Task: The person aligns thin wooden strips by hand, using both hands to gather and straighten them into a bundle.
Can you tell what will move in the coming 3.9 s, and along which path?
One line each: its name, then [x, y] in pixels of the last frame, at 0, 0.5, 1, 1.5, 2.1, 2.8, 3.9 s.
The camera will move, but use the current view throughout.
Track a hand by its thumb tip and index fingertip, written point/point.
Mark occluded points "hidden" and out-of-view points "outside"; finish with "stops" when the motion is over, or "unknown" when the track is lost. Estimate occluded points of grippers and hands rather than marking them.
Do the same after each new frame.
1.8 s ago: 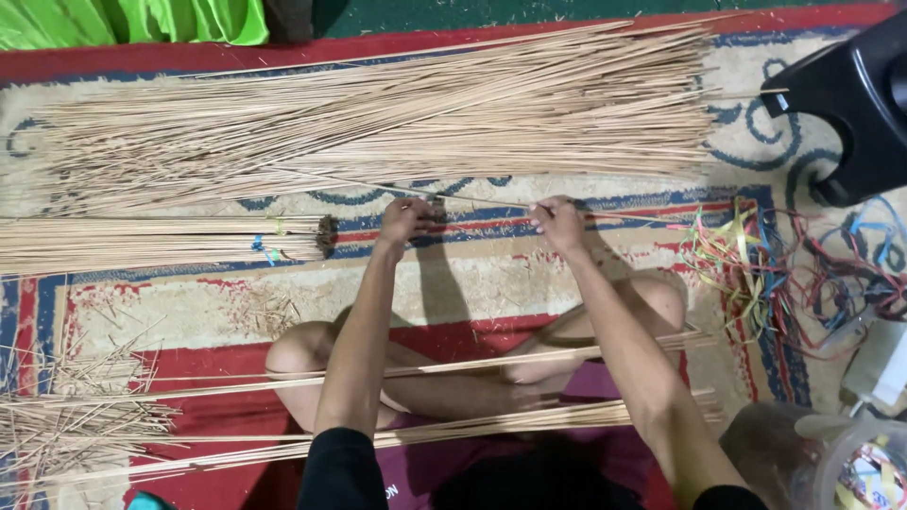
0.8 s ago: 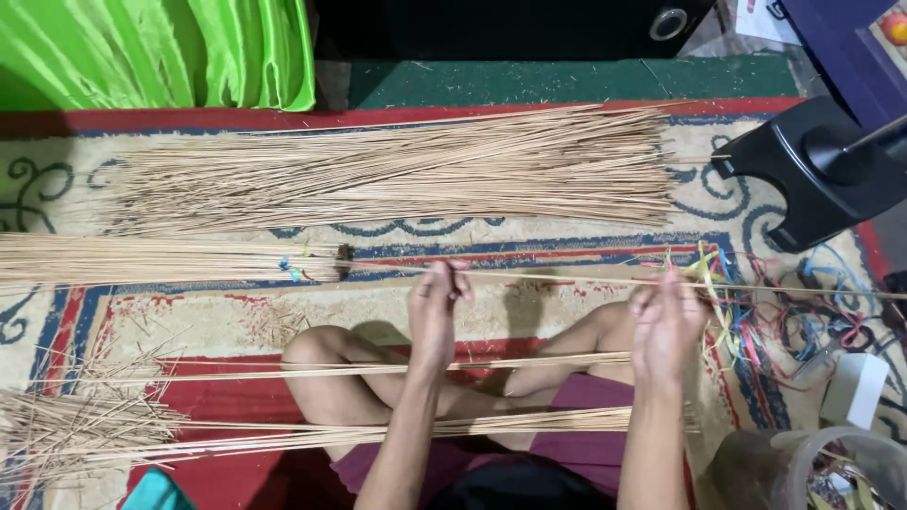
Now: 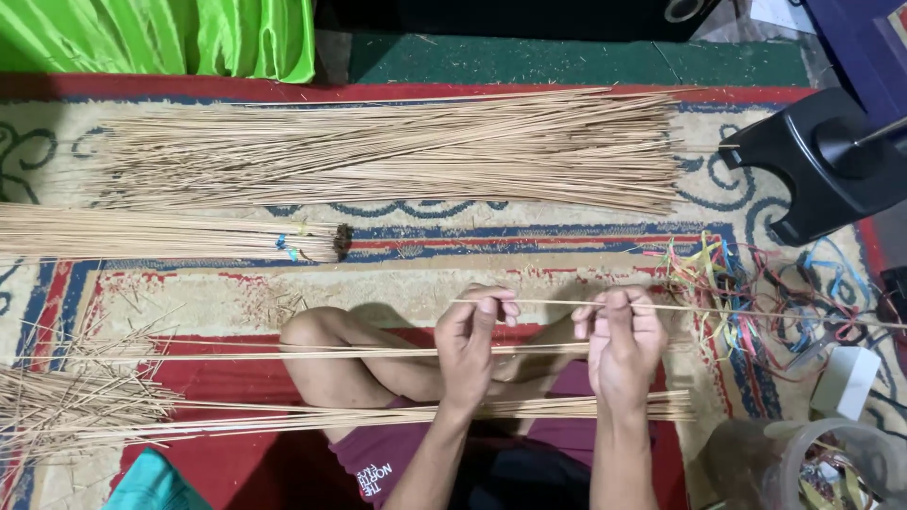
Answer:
single thin wooden strip: [758, 313] [771, 312] [770, 313] [766, 317] [743, 334] [734, 327] [721, 328]
left hand: [489, 293]/[513, 297] [488, 317]/[508, 315] [476, 339]/[500, 317] [477, 317]/[483, 313] [448, 318]/[454, 322] [481, 336]/[484, 335] [484, 353]/[484, 369]
right hand: [620, 292]/[610, 299] [631, 299]/[617, 310] [654, 304]/[641, 312] [649, 312]/[636, 316] [617, 320]/[615, 327] [607, 321]/[604, 326] [594, 320]/[590, 316]

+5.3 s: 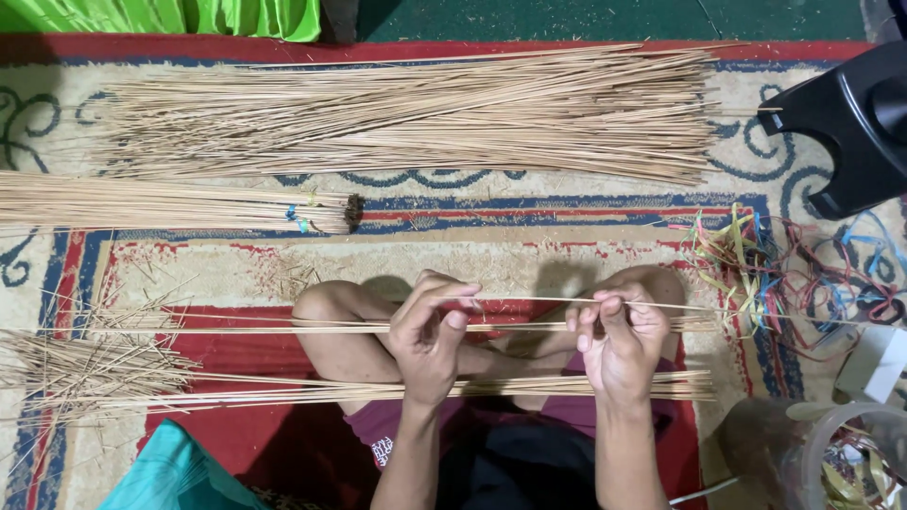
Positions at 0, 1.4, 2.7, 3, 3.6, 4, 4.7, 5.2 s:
single thin wooden strip: [748, 313] [627, 286] [504, 259] [511, 261] [505, 285] [483, 287] [502, 293] [498, 294]
left hand: [463, 307]/[477, 286] [489, 276]/[510, 281] [415, 254]/[440, 258] [427, 254]/[451, 262] [503, 274]/[525, 281] [515, 280]/[535, 286] [506, 283]/[535, 292] [510, 289]/[515, 286]
right hand: [612, 300]/[598, 299] [561, 294]/[548, 296] [595, 266]/[567, 272] [566, 281]/[566, 227] [588, 281]/[576, 280] [589, 285]/[572, 287] [598, 293]/[572, 291] [591, 294]/[569, 292]

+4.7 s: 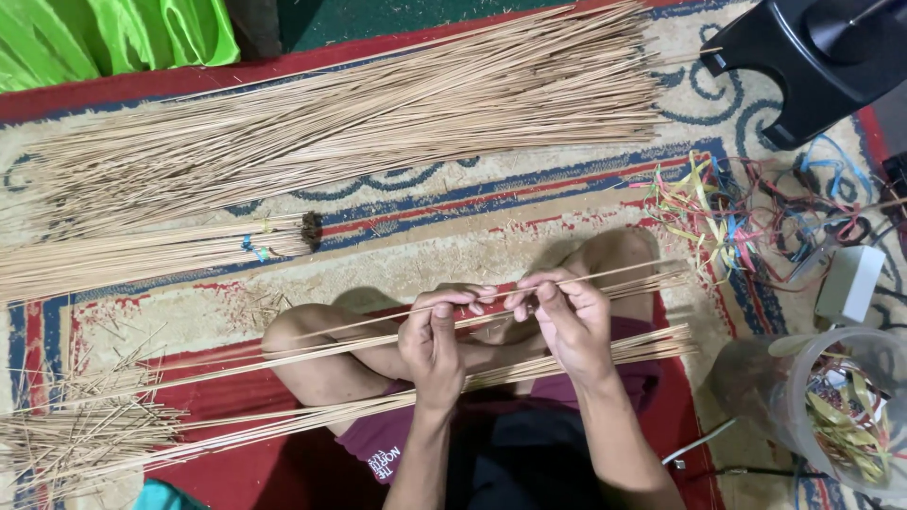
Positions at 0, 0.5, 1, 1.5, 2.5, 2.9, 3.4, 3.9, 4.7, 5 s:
single thin wooden strip: [446, 303] [445, 303] [444, 298] [453, 308] [447, 305] [436, 304] [430, 310] [428, 311] [415, 320] [408, 318]
left hand: [444, 295]/[477, 297] [453, 297]/[459, 293] [428, 289]/[444, 292] [451, 300]/[460, 306] [433, 305]/[440, 303] [418, 294]/[439, 300] [448, 297]/[449, 291] [450, 306]/[445, 298] [478, 308]/[465, 310] [470, 309]/[456, 309]
right hand: [544, 284]/[520, 285] [538, 286]/[517, 287] [544, 278]/[528, 280] [515, 297]/[507, 301] [550, 297]/[542, 291] [532, 313]/[517, 291] [553, 288]/[530, 289] [552, 287]/[543, 291] [555, 291]/[537, 303] [545, 298]/[533, 305]

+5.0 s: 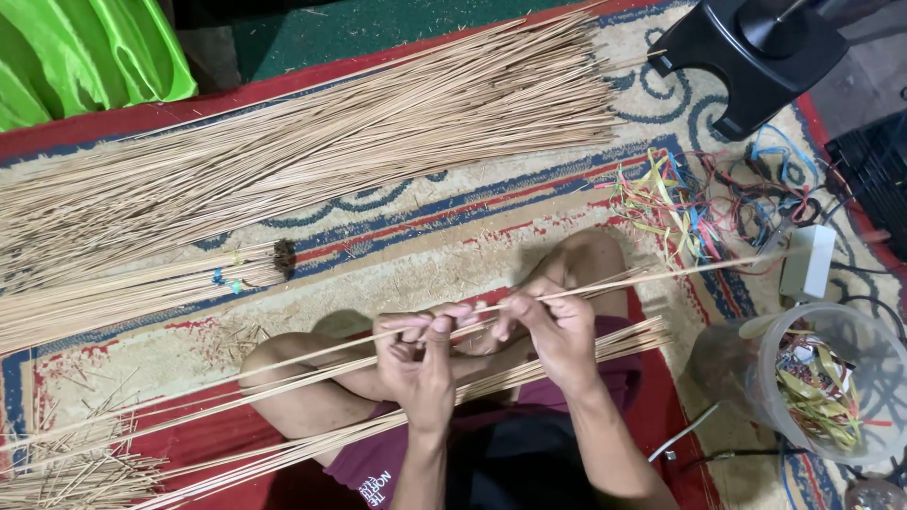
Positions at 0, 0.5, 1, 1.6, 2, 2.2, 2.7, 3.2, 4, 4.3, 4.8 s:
single thin wooden strip: [380, 336] [397, 324] [400, 320] [374, 332] [358, 328] [344, 348] [351, 320] [337, 358] [323, 343] [312, 342] [301, 347]
left hand: [441, 321]/[427, 322] [442, 313]/[423, 314] [447, 310]/[422, 306] [458, 314]/[434, 307] [449, 311]/[430, 320] [467, 317]/[446, 323] [421, 303]/[406, 310] [479, 321]/[458, 327] [456, 313]/[427, 320] [446, 313]/[420, 323] [435, 316]/[409, 325]
right hand: [514, 303]/[505, 311] [542, 291]/[536, 283] [524, 307]/[505, 300] [531, 303]/[511, 301] [523, 314]/[518, 303] [533, 303]/[530, 302] [535, 311]/[523, 304] [528, 306]/[519, 313] [536, 303]/[523, 296] [522, 313]/[510, 304] [533, 308]/[524, 300]

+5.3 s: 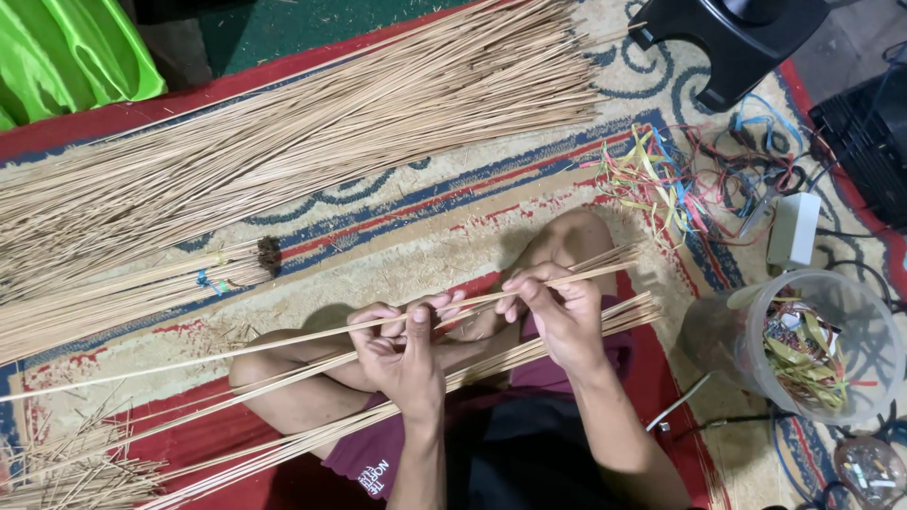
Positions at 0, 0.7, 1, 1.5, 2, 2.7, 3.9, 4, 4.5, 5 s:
single thin wooden strip: [262, 347] [260, 376] [255, 387] [276, 424] [278, 381] [284, 376] [287, 393] [287, 388] [296, 391] [295, 395]
left hand: [418, 308]/[395, 318] [444, 310]/[436, 315] [447, 315]/[446, 313] [472, 325]/[482, 321] [444, 314]/[448, 318] [455, 317]/[455, 319] [459, 321]/[464, 321] [452, 316]/[452, 318] [468, 318]/[470, 319] [443, 320]/[447, 323]
right hand: [524, 290]/[510, 287] [526, 280]/[517, 282] [513, 292]/[509, 287] [508, 295]/[512, 302] [475, 316]/[470, 311] [505, 298]/[489, 311] [560, 275]/[508, 276] [530, 296]/[504, 269] [525, 297]/[513, 313] [506, 335]/[482, 276]

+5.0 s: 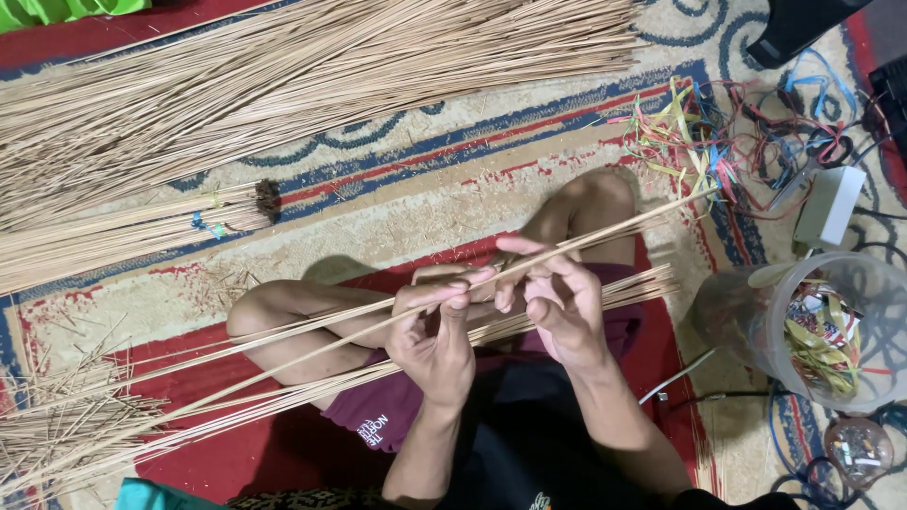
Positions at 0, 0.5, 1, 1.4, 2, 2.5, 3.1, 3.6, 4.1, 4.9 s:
single thin wooden strip: [298, 360] [290, 351] [276, 337] [275, 336] [242, 328] [224, 323] [160, 291] [147, 288] [142, 293] [328, 322]
left hand: [462, 288]/[465, 292] [458, 284]/[470, 283] [433, 277]/[447, 278] [432, 277]/[443, 279] [439, 274]/[433, 278] [438, 263]/[416, 269] [463, 262]/[436, 273] [449, 268]/[423, 281] [480, 270]/[450, 275] [397, 296]/[416, 342]
right hand: [530, 309]/[505, 241] [509, 267]/[495, 268] [515, 277]/[500, 281] [517, 274]/[505, 287] [546, 253]/[530, 256] [571, 240]/[553, 247] [519, 278]/[509, 280] [527, 282]/[520, 264] [521, 268]/[518, 279] [650, 210]/[659, 196]

